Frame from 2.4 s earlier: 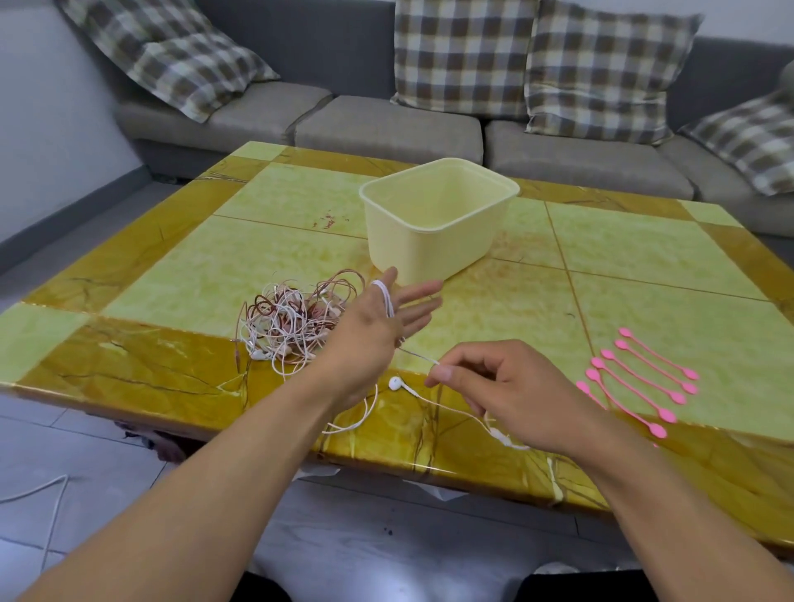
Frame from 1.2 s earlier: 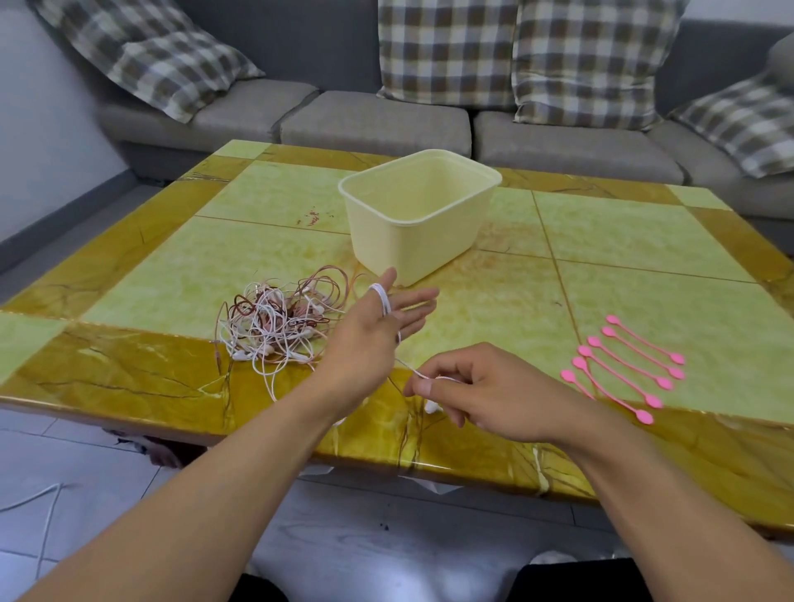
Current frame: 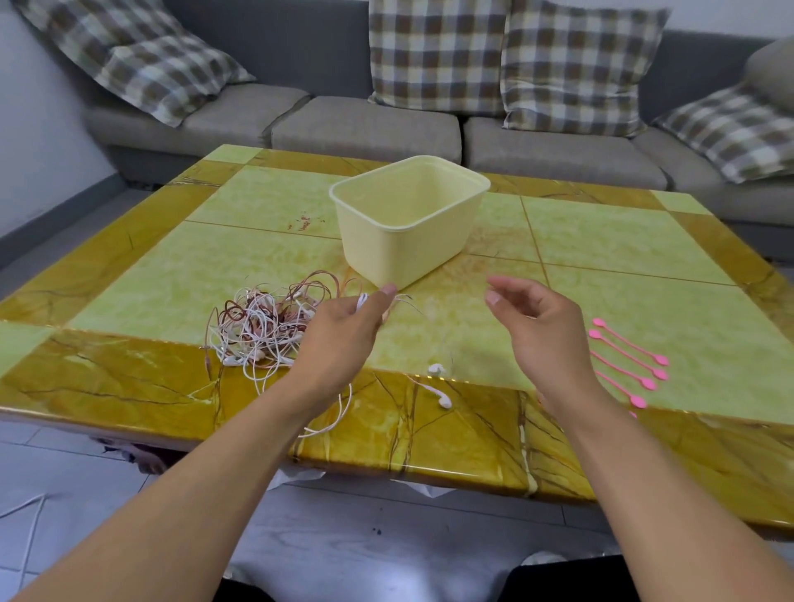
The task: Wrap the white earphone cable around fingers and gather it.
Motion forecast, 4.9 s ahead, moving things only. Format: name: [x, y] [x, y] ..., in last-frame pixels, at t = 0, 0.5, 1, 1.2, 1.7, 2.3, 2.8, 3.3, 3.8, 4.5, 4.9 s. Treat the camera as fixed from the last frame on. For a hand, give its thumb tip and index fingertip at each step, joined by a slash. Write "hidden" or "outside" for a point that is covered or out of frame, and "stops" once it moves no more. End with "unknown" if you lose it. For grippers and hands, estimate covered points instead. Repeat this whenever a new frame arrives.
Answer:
white earphone cable: [365, 302] [416, 313] [399, 339] [396, 332] [371, 315] [379, 318] [385, 340] [395, 380] [398, 374] [407, 379] [416, 385]
left hand: [392, 284]/[353, 328] [412, 297]/[368, 333] [415, 317]/[470, 319] [405, 308]/[448, 287] [379, 341]/[416, 330] [381, 278]/[407, 307] [378, 299]/[402, 299] [406, 304]/[421, 359] [412, 302]/[435, 400] [406, 304]/[415, 380] [405, 303]/[443, 359]
right hand: [490, 291]/[488, 275] [423, 326]/[416, 334] [435, 315]/[421, 324] [407, 340]/[418, 381] [416, 354]/[412, 378] [415, 353]/[401, 350] [399, 357]/[396, 352] [398, 360]/[403, 338] [405, 353]/[402, 351] [412, 362]/[421, 369] [405, 395]/[400, 366]

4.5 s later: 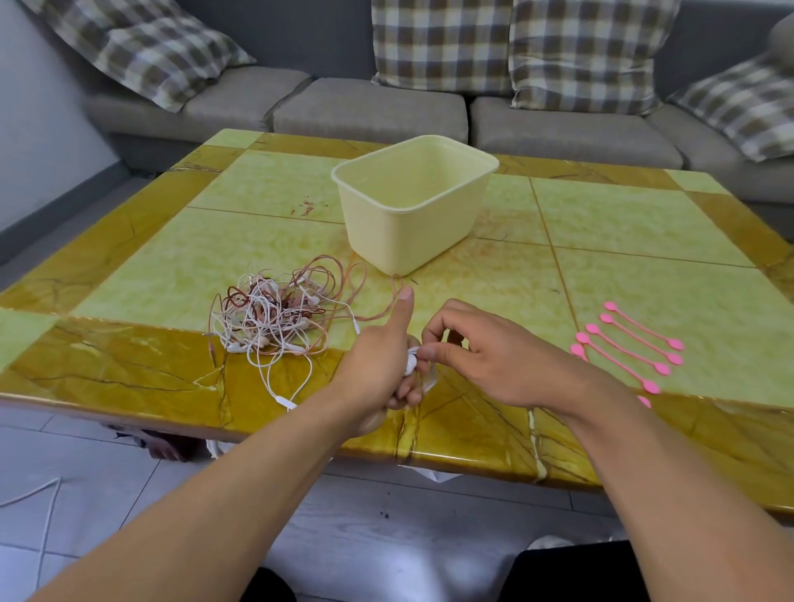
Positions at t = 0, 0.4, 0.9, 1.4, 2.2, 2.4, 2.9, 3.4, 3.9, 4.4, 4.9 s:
white earphone cable: [413, 365] [423, 371] [421, 386] [410, 360] [415, 364] [419, 372] [426, 356] [424, 339] [434, 344] [454, 364] [460, 344]
left hand: [412, 288]/[421, 366] [411, 287]/[450, 344] [416, 295]/[433, 357] [394, 287]/[428, 324] [410, 326]/[421, 321] [407, 339]/[430, 333] [418, 305]/[428, 318] [450, 369]/[432, 358] [443, 356]/[428, 387] [475, 377]/[469, 405] [443, 330]/[442, 346]
right hand: [418, 348]/[428, 355] [411, 381]/[406, 352] [411, 373]/[401, 357] [406, 346]/[392, 332] [414, 332]/[411, 325] [407, 336]/[406, 328] [424, 324]/[425, 314] [426, 317]/[427, 306] [437, 321]/[435, 314] [420, 336]/[451, 345] [462, 305]/[494, 334]

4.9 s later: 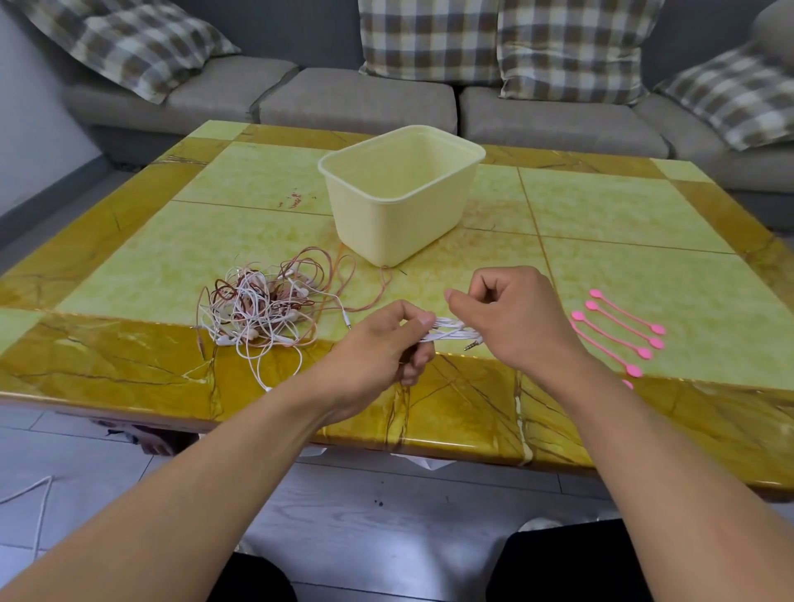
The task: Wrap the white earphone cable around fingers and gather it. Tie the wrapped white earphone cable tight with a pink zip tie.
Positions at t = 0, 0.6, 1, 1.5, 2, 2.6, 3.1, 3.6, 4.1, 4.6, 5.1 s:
white earphone cable: [447, 331] [455, 341] [496, 345] [528, 381] [548, 372] [497, 318] [490, 323] [474, 317] [461, 297] [475, 305] [481, 357]
pink zip tie: [605, 387] [605, 387] [605, 387] [605, 387] [605, 387] [597, 391] [591, 304] [483, 311] [460, 300] [471, 303] [479, 336]
left hand: [429, 318]/[429, 334] [469, 346]/[470, 327] [493, 340]/[481, 372] [535, 366]/[548, 380] [547, 360]/[551, 386] [482, 304]/[487, 342] [473, 307]/[478, 343] [459, 307]/[481, 336] [440, 284]/[460, 310] [462, 295]/[464, 315] [476, 354]/[463, 375]
right hand: [448, 294]/[480, 321] [462, 302]/[487, 323] [488, 307]/[519, 330] [530, 321]/[572, 354] [536, 329]/[576, 364] [563, 386]/[571, 390] [560, 301]/[556, 308] [473, 312]/[473, 317] [465, 307]/[466, 312] [463, 329]/[460, 321] [477, 340]/[467, 323]

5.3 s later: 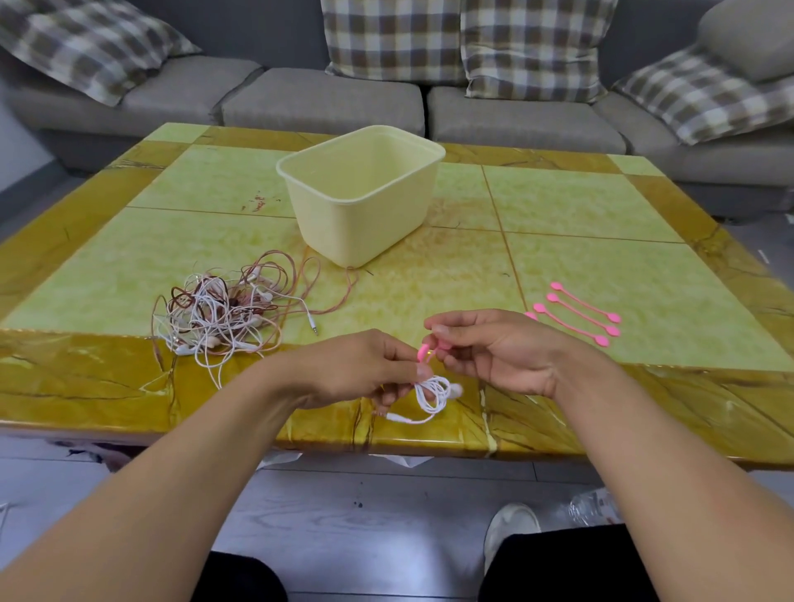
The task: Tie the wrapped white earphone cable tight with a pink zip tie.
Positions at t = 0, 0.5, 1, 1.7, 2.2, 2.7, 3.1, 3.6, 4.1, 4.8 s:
white earphone cable: [432, 391] [419, 354] [431, 321] [430, 309] [422, 308] [440, 298] [454, 337] [424, 331] [419, 332] [408, 328]
pink zip tie: [428, 351] [417, 325] [430, 300] [429, 302] [415, 303] [414, 289] [427, 315] [426, 319] [420, 331] [415, 325]
left hand: [433, 371]/[414, 393] [425, 335]/[429, 348] [426, 313]/[432, 324] [431, 302]/[441, 307] [423, 299]/[441, 298] [428, 294]/[451, 293] [438, 324]/[460, 328] [424, 317]/[438, 305] [423, 331]/[435, 314] [409, 332]/[425, 309]
right hand: [437, 338]/[423, 329] [412, 335]/[418, 321] [446, 297]/[450, 288] [432, 302]/[440, 296] [436, 319]/[427, 312] [443, 310]/[432, 297] [446, 313]/[446, 301] [432, 333]/[433, 321] [431, 334]/[423, 324] [415, 335]/[416, 316]

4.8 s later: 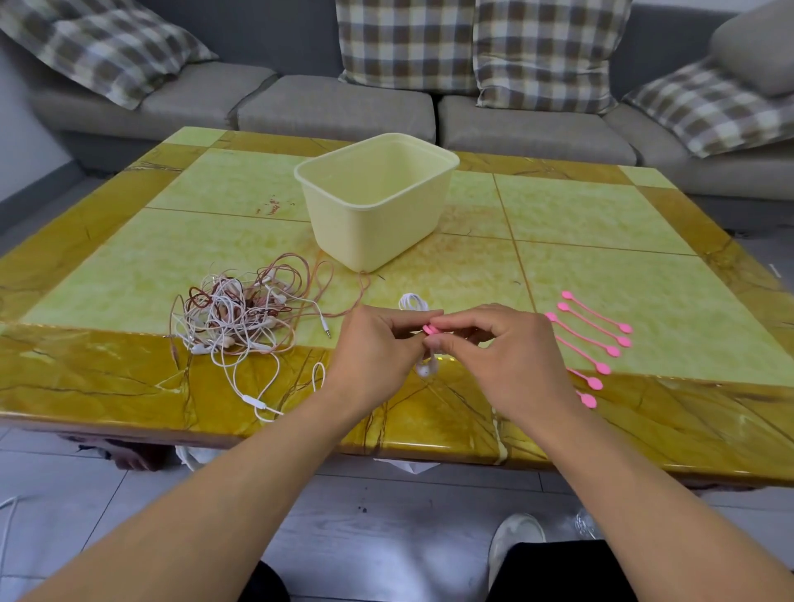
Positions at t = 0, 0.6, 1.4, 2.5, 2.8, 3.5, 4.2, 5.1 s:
white earphone cable: [422, 333] [443, 340] [443, 328] [434, 317] [432, 318] [438, 313] [445, 321] [432, 311]
pink zip tie: [431, 330] [449, 318] [447, 320] [430, 313] [426, 308] [429, 316] [440, 325] [427, 317]
left hand: [423, 337]/[439, 315] [437, 313]/[450, 315] [437, 305]/[442, 318] [419, 305]/[417, 312] [428, 321]/[410, 302] [426, 313]/[419, 312] [455, 338]/[450, 326] [418, 313]/[426, 313]
right hand: [430, 340]/[431, 321] [450, 319]/[448, 303] [452, 310]/[453, 299] [442, 313]/[428, 310] [436, 334]/[432, 308] [459, 317]/[453, 304] [462, 316]/[464, 291] [453, 312]/[454, 311]

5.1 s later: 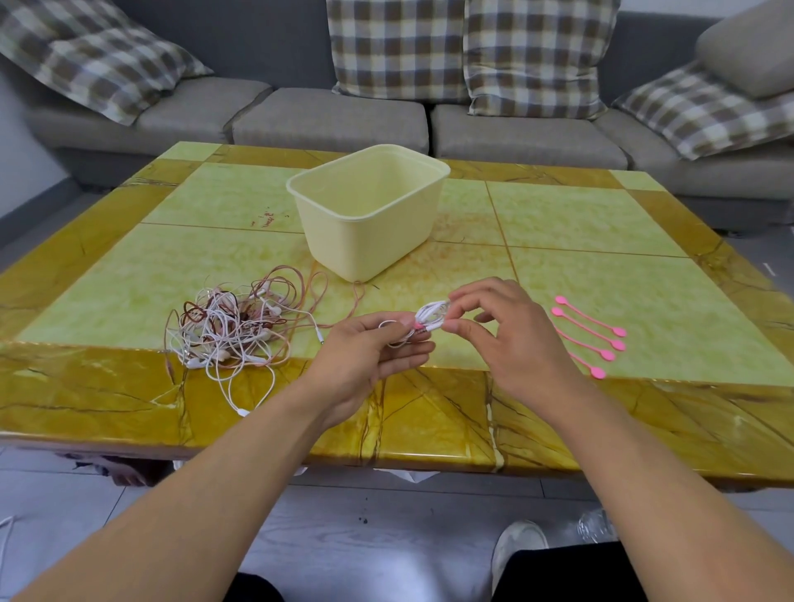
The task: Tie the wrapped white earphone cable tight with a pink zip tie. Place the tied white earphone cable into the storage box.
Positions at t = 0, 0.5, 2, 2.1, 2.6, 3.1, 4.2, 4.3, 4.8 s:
white earphone cable: [424, 320] [424, 323] [412, 347] [412, 346] [412, 353] [413, 334] [373, 168] [358, 173] [378, 256]
pink zip tie: [419, 326] [419, 329] [419, 354] [418, 354] [414, 346] [420, 325] [377, 170] [365, 177] hidden
pale yellow storage box: [366, 211] [366, 211] [366, 211] [366, 211] [366, 211] [366, 211] [366, 211] [366, 211] [399, 213]
left hand: [411, 322]/[419, 322] [413, 326]/[422, 326] [418, 349]/[419, 352] [416, 351]/[416, 349] [424, 365]/[406, 311] [417, 339]/[398, 317] [337, 259]/[340, 263] [334, 251]/[335, 252] [365, 255]/[350, 250]
right hand: [445, 321]/[446, 320] [453, 314]/[453, 316] [426, 346]/[427, 349] [424, 349]/[427, 350] [420, 336]/[425, 307] [420, 330]/[432, 320] [384, 173]/[374, 166] [372, 179]/[362, 177] [377, 252]/[363, 256]

